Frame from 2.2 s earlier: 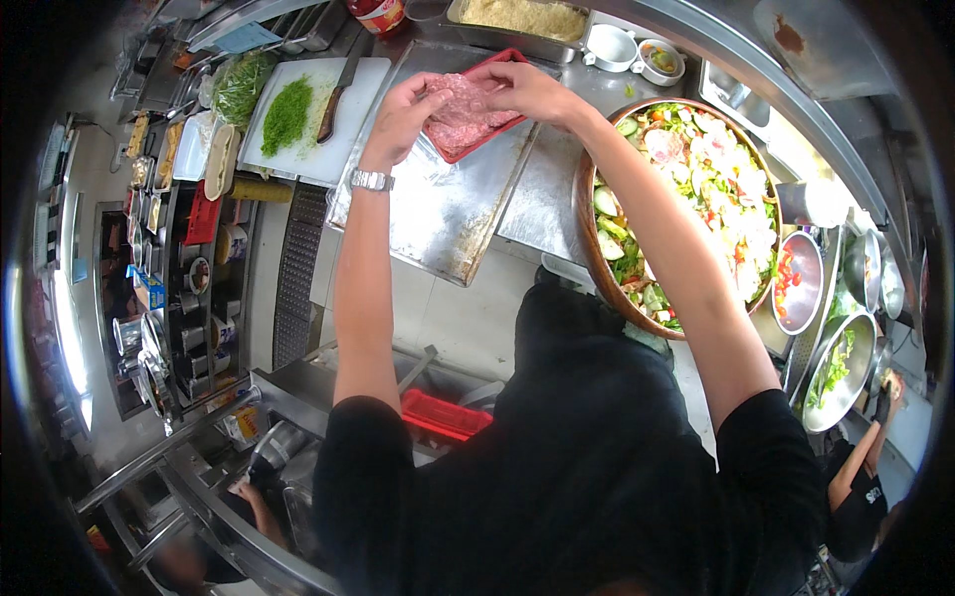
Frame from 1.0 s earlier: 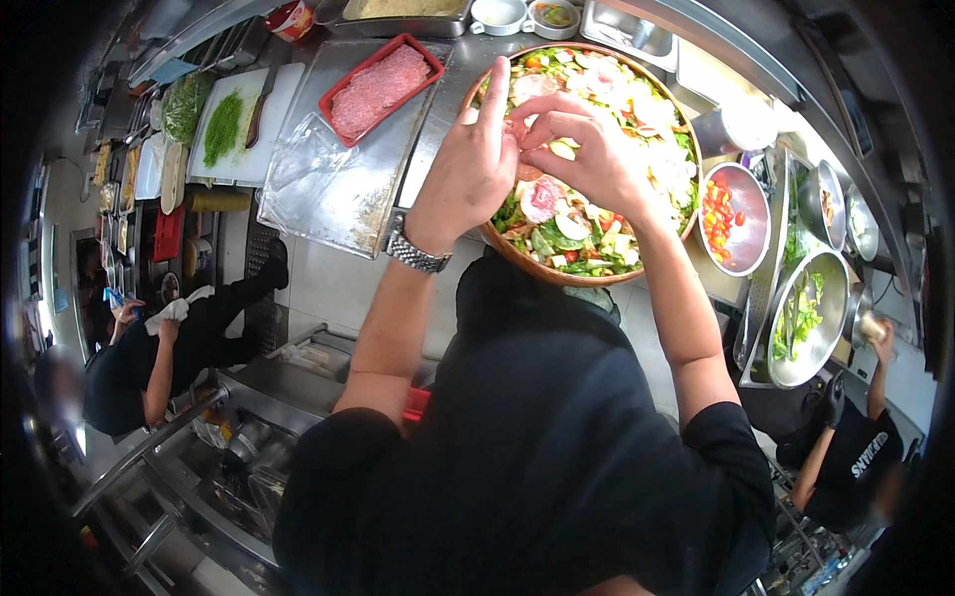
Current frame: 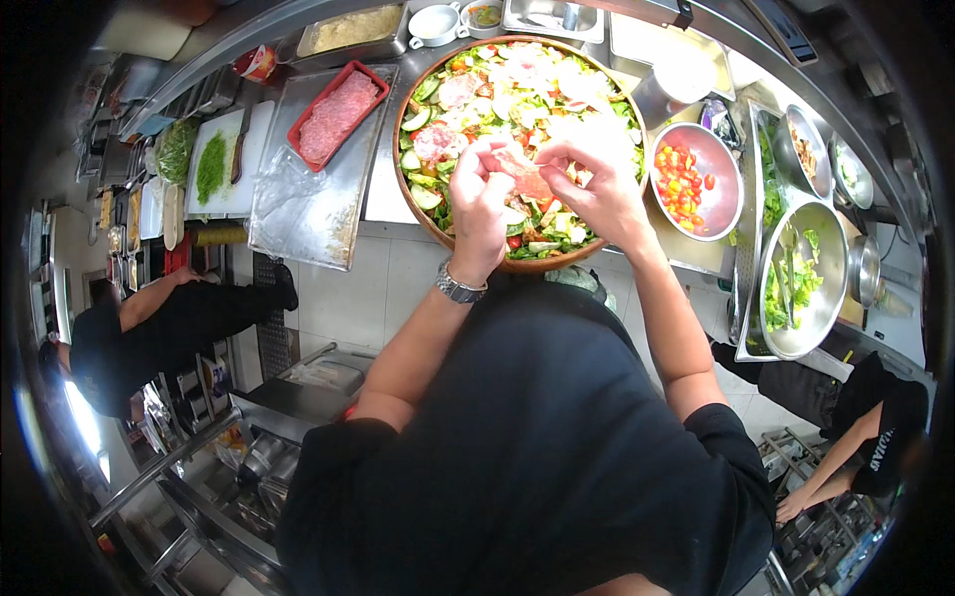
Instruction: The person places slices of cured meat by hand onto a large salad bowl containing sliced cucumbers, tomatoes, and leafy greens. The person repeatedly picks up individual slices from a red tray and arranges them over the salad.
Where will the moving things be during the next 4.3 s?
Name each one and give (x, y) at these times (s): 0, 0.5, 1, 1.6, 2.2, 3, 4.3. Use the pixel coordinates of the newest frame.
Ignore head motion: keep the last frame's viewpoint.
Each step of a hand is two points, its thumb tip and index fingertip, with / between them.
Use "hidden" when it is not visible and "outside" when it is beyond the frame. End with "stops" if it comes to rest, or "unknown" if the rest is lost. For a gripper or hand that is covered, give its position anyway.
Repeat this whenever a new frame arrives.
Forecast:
pink salami slice: (522, 171) (533, 173) (549, 177) (552, 248) (535, 207) (533, 206) (534, 215)
left hand: (505, 166)/(505, 141) (523, 162)/(510, 134) (535, 178)/(533, 137) (551, 255)/(552, 228) (478, 197)/(468, 191) (455, 183)/(449, 166) (465, 191)/(458, 182)
right hand: (544, 176)/(540, 164) (542, 168)/(542, 159) (563, 168)/(558, 157) (568, 255)/(571, 234) (547, 203)/(546, 198) (527, 215)/(529, 204) (529, 225)/(531, 215)

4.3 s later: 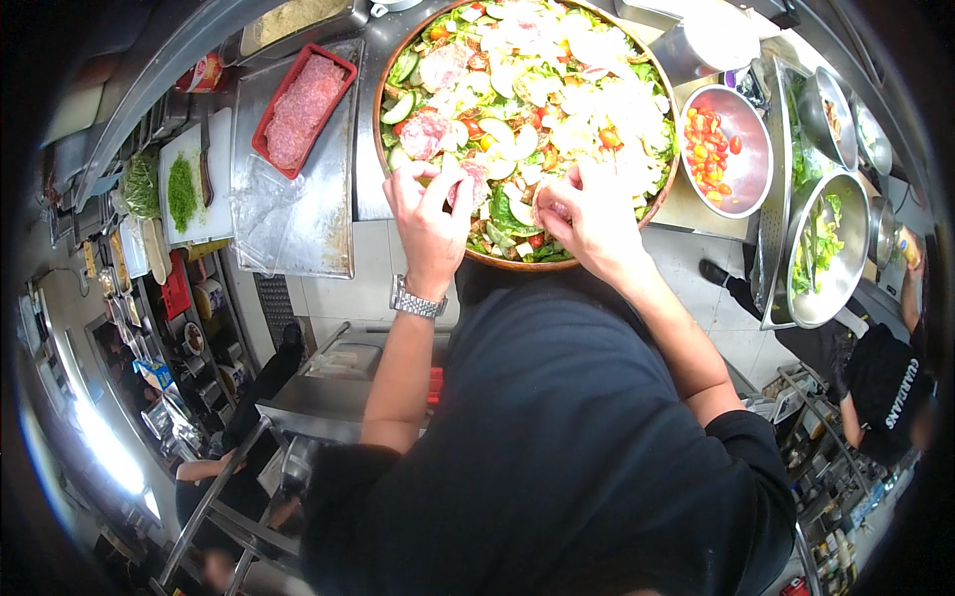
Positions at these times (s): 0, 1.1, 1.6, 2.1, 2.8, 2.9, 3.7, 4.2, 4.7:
left hand: (469, 183)/(459, 175) (467, 197)/(458, 185) (483, 205)/(479, 191) (550, 207)/(542, 176) (292, 137)/(280, 124) (292, 135)/(282, 124) (286, 129)/(290, 118) (288, 129)/(288, 123) (287, 128)/(283, 125)
right hand: (548, 214)/(550, 204) (550, 230)/(554, 215) (656, 192)/(660, 171) (611, 207)/(607, 187) (568, 185)/(562, 161) (559, 189)/(552, 166) (466, 215)/(461, 200) (426, 220)/(420, 204) (377, 208)/(372, 194)

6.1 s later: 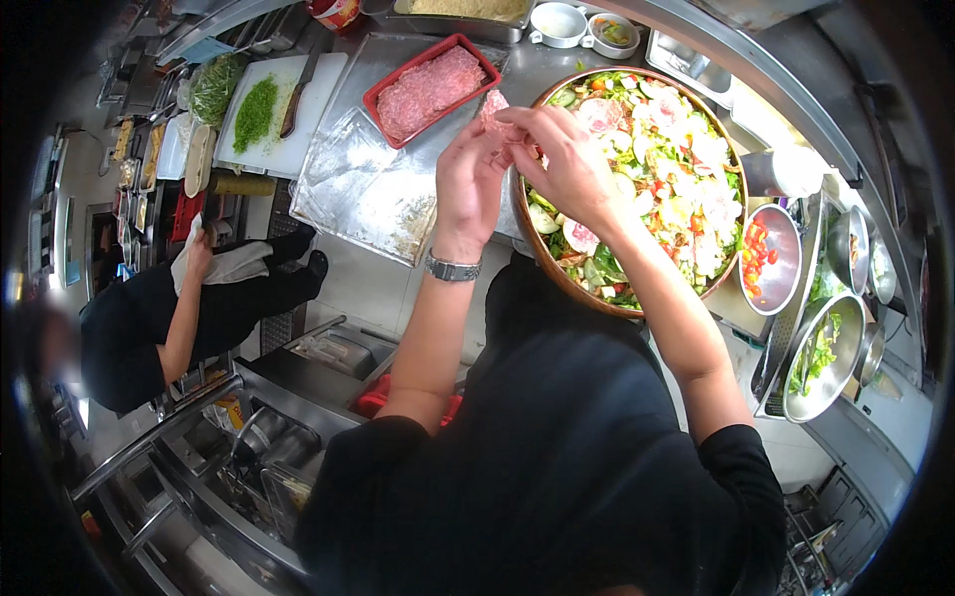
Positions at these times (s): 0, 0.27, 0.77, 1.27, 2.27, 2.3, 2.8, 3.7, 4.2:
pink salami slice: (500, 119) (541, 131) (623, 183) (660, 207) (674, 259) (671, 259) stops
left hand: (489, 132)/(499, 112) (528, 134)/(537, 118) (628, 178)/(624, 136) (665, 201)/(665, 159) (636, 265)/(630, 238) (636, 265)/(629, 240) (620, 267)/(617, 242) (622, 275)/(627, 263) (613, 279)/(617, 266)
right hand: (510, 145)/(501, 124) (556, 159)/(551, 133) (633, 177)/(638, 145) (678, 204)/(682, 179) (690, 260)/(696, 247) (686, 258)/(694, 243) (668, 263)/(681, 239) stops

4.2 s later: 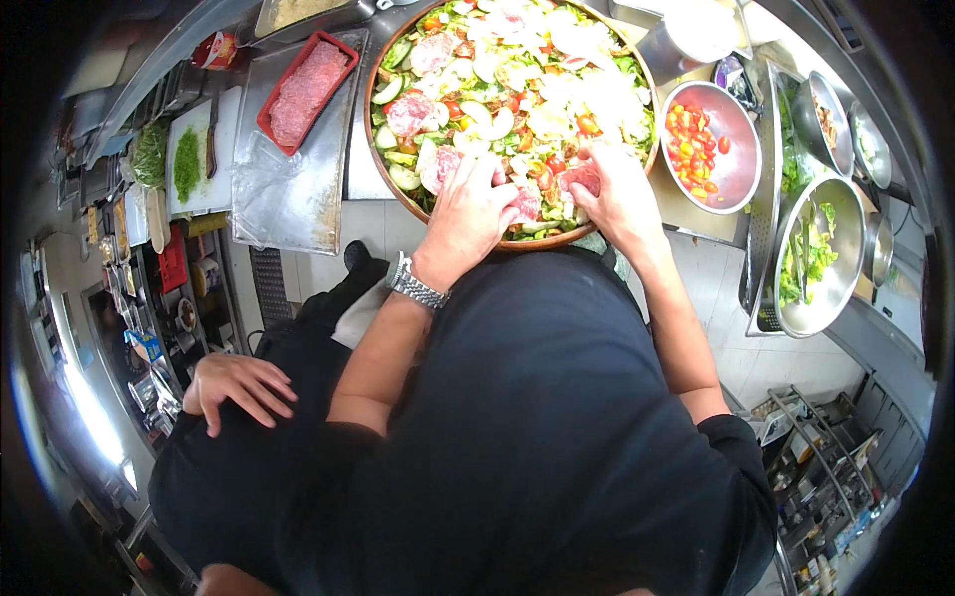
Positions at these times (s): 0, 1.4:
pink salami slice: (580, 179) (613, 156)
left hand: (513, 213)/(514, 198) (575, 193)/(576, 182)
right hand: (575, 184)/(583, 151) (616, 137)/(625, 128)

